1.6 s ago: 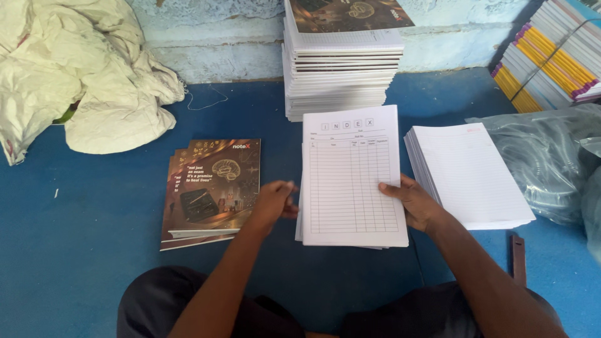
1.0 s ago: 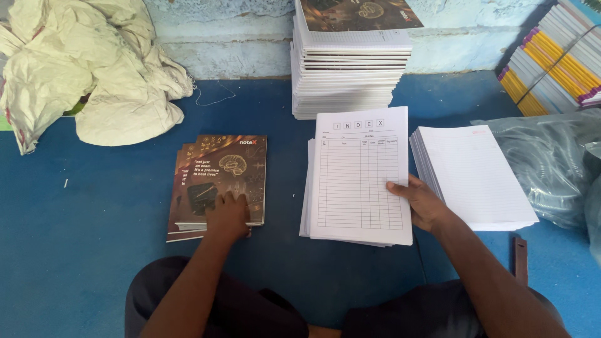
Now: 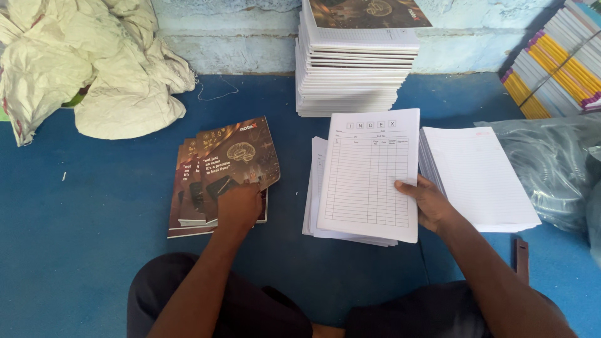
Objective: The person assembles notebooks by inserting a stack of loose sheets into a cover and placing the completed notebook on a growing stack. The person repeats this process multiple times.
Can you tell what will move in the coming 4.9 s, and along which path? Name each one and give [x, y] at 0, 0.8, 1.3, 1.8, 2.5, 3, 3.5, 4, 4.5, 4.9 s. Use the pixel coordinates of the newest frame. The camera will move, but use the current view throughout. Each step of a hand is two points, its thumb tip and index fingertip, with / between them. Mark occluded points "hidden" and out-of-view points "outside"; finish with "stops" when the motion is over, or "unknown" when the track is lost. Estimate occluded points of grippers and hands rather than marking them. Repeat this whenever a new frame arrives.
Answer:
bundle of white sheets with index page: [371, 177] [343, 153] [329, 163] [312, 165] [297, 164] [292, 165] hidden hidden hidden hidden
brown noteX notebook cover: [239, 169] [238, 170] [243, 171] [240, 168] [258, 158] [277, 160] [285, 163] [289, 164] [288, 165] [289, 160]
left hand: [257, 192]/[255, 193] [267, 198]/[263, 195] [277, 202]/[270, 197] [235, 188]/[218, 185] [223, 176]/[227, 172] [234, 168]/[243, 164] [241, 168]/[251, 165] [242, 168]/[251, 165] [242, 168]/[253, 166] [245, 168]/[258, 166]
right hand: [395, 182]/[393, 175] [360, 162]/[360, 154] [345, 170]/[346, 163] [329, 174]/[330, 167] [319, 171]/[318, 163] [323, 178]/[318, 165] [322, 179]/[319, 163] [322, 180]/[319, 167] [322, 179]/[317, 171] [323, 177]/[319, 172]

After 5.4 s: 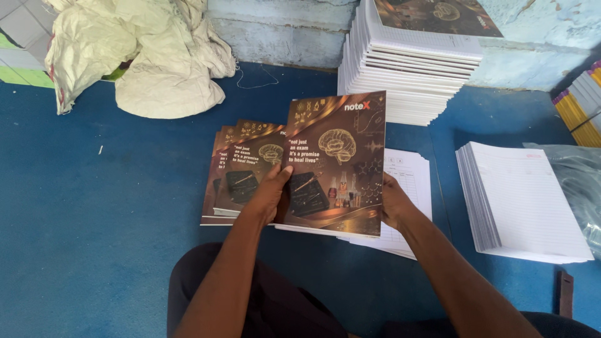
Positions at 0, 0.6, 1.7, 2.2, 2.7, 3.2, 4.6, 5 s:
brown noteX notebook cover: [332, 161] [327, 164] [342, 138] [393, 36] outside [443, 2] [434, 6] [434, 6]
left hand: [291, 166]/[298, 162] [287, 164]/[295, 162] [266, 167]/[276, 173] [279, 169]/[282, 183] [284, 171]/[285, 186] [286, 171]/[288, 186] [292, 171]/[292, 186] [304, 178]/[306, 184]
right hand: [362, 181]/[359, 176] [382, 160]/[363, 167] [387, 150]/[380, 141] [435, 59]/[427, 53] [461, 14]/[456, 12] [442, 26]/[436, 25] [438, 60]/[432, 90] [423, 125]/[424, 144]

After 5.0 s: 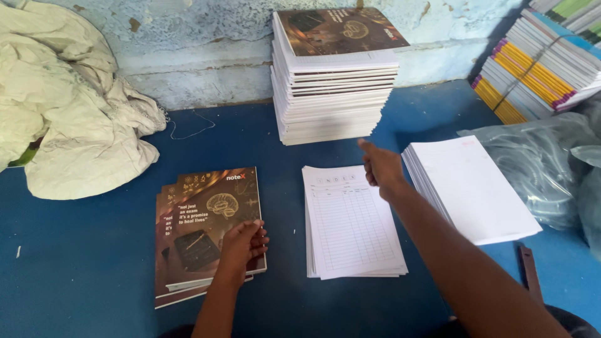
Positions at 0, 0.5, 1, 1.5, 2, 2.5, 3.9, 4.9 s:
bundle of white ruled sheets: [473, 188] [473, 188] [473, 188] [471, 188] [467, 182] [462, 171] [369, 174] [405, 173]
left hand: [258, 222]/[262, 227] [257, 224]/[260, 227] [264, 229]/[263, 236] [264, 230]/[264, 237] [268, 228]/[269, 241] [285, 226]/[286, 231] [346, 176]/[349, 160] [319, 194]/[330, 198]
right hand: [361, 142]/[367, 160] [401, 181]/[404, 188] [481, 197]/[486, 189] [483, 206]/[512, 201] [490, 191]/[497, 188] [473, 175]/[483, 172] [373, 193]/[378, 184] [415, 177]/[412, 163]

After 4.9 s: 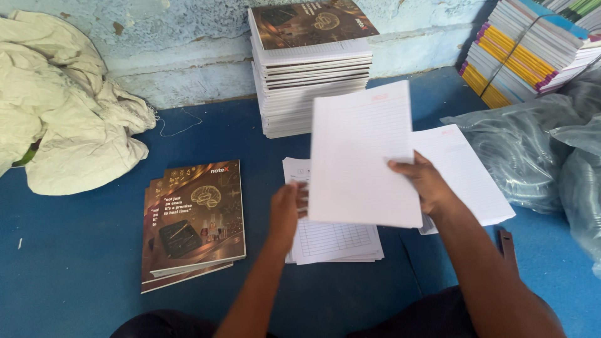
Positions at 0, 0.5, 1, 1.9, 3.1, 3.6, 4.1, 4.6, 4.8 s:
bundle of white ruled sheets: [363, 158] [384, 152] [384, 153] [362, 174] hidden hidden hidden hidden hidden
folded white index sheet: [332, 226] [332, 210] [329, 209] [290, 187] [327, 188] [322, 186] [318, 187] [315, 191] [313, 191]
left hand: [298, 184]/[311, 189] [337, 261]/[335, 241] [323, 240]/[321, 238] [275, 214]/[287, 210] [281, 186]/[292, 183] [278, 183]/[291, 180] [278, 182]/[289, 180] [288, 187]/[295, 187] [290, 186]/[295, 185]
right hand: [388, 164]/[390, 152] [408, 158]/[410, 145] [409, 158]/[413, 146] [382, 177]/[388, 166] [357, 186]/[355, 170] [355, 189]/[352, 172] [354, 190]/[350, 172] [354, 187]/[347, 174] [352, 182]/[346, 177]

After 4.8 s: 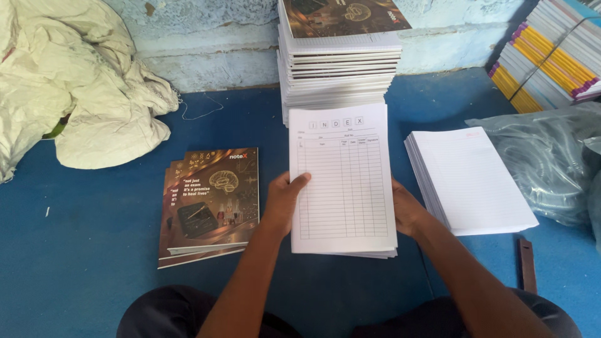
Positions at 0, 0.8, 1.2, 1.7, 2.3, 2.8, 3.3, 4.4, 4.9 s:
folded white index sheet: [342, 179] [358, 167] [339, 177] [352, 180] [354, 181] [355, 180] [354, 180] [329, 164] [303, 183]
brown noteX notebook cover: [219, 195] [219, 195] [219, 195] [218, 196] [226, 197] [225, 187] [222, 182] [227, 186] [225, 192]
left hand: [310, 176]/[314, 175] [323, 162]/[330, 156] [307, 170]/[311, 170] [268, 209]/[253, 189] [236, 246]/[235, 219] [236, 218]/[232, 216] [237, 209]/[231, 214] [250, 228]/[239, 215] [217, 212]/[205, 203]
right hand: [372, 177]/[365, 171] [421, 160]/[385, 163] [366, 187]/[362, 175] [376, 188]/[373, 176] [376, 188]/[376, 176] [377, 188]/[377, 177] [374, 186]/[375, 174] [340, 169]/[344, 160] [316, 187]/[318, 176]

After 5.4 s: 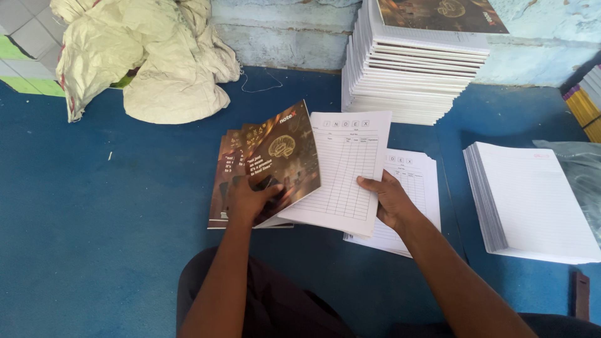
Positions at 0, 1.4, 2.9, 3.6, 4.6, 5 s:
brown noteX notebook cover: [281, 162] [347, 179] [353, 183] [352, 185] [341, 183] [348, 182]
left hand: [281, 190]/[261, 181] [294, 173]/[299, 165] [298, 173]/[301, 166] [304, 178]/[312, 171] [302, 177]/[307, 171] [310, 182]/[312, 176]
right hand: [357, 180]/[357, 168] [377, 204]/[376, 185] [378, 204]/[376, 189] [377, 203]/[373, 196] [378, 191]/[389, 176] [384, 189]/[381, 180]

